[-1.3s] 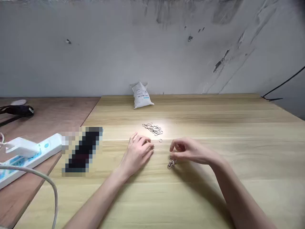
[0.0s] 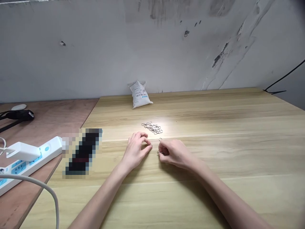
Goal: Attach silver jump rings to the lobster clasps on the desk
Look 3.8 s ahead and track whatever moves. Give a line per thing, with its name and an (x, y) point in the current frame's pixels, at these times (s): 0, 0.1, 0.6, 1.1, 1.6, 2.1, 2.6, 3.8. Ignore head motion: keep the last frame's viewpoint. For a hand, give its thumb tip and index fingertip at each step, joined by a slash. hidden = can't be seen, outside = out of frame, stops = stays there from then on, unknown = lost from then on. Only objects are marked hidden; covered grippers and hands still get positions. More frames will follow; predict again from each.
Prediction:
silver lobster clasps linked with rings: (158, 153) (157, 150) (156, 143) (154, 144) stops
right hand: (164, 154)/(163, 154) (163, 151)/(161, 151) (160, 144)/(157, 144) (159, 144)/(156, 145) (159, 143)/(156, 144) (157, 144)/(155, 146) stops

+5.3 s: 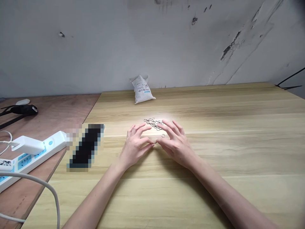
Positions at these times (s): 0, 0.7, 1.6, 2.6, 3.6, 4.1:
silver lobster clasps linked with rings: (156, 142) hidden (162, 139) (179, 158) (172, 145) (170, 143)
left hand: (152, 143)/(153, 145) (156, 144)/(156, 145) (93, 144)/(87, 132) (157, 138)/(158, 136) (154, 139)/(156, 143) (157, 152)/(155, 157)
right hand: (161, 141)/(159, 143) (157, 145)/(153, 143) (166, 134)/(164, 133) (186, 155)/(188, 164) (178, 147)/(179, 151) (174, 147)/(175, 149)

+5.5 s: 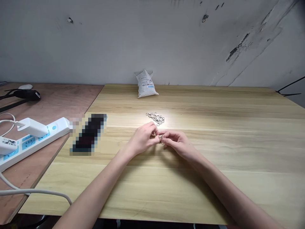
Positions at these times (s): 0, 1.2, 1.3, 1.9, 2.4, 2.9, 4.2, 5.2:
silver lobster clasps linked with rings: (161, 138) (160, 134) (161, 132) (161, 129) (161, 129) (160, 128) (161, 128) (161, 131)
left hand: (159, 137)/(156, 138) (159, 133)/(161, 133) (159, 132)/(162, 133) (160, 132)/(159, 132) (159, 132)/(159, 132) (159, 131)/(157, 132) (159, 132)/(157, 133) (162, 133)/(159, 135)
right hand: (161, 139)/(163, 143) (162, 135)/(163, 135) (163, 133)/(165, 134) (166, 130)/(165, 131) (167, 129)/(165, 130) (167, 130)/(165, 130) (167, 131)/(165, 132) (165, 134)/(163, 135)

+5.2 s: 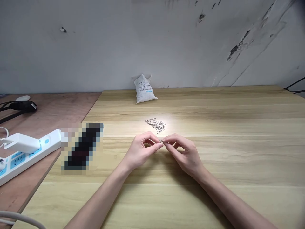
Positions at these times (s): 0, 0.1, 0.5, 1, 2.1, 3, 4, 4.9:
right hand: (167, 145)/(165, 146) (167, 145)/(164, 146) (166, 145)/(164, 145) (168, 144)/(166, 144) (165, 147)/(162, 148) (166, 146)/(164, 147) (164, 149)/(163, 152) (163, 150)/(164, 155)

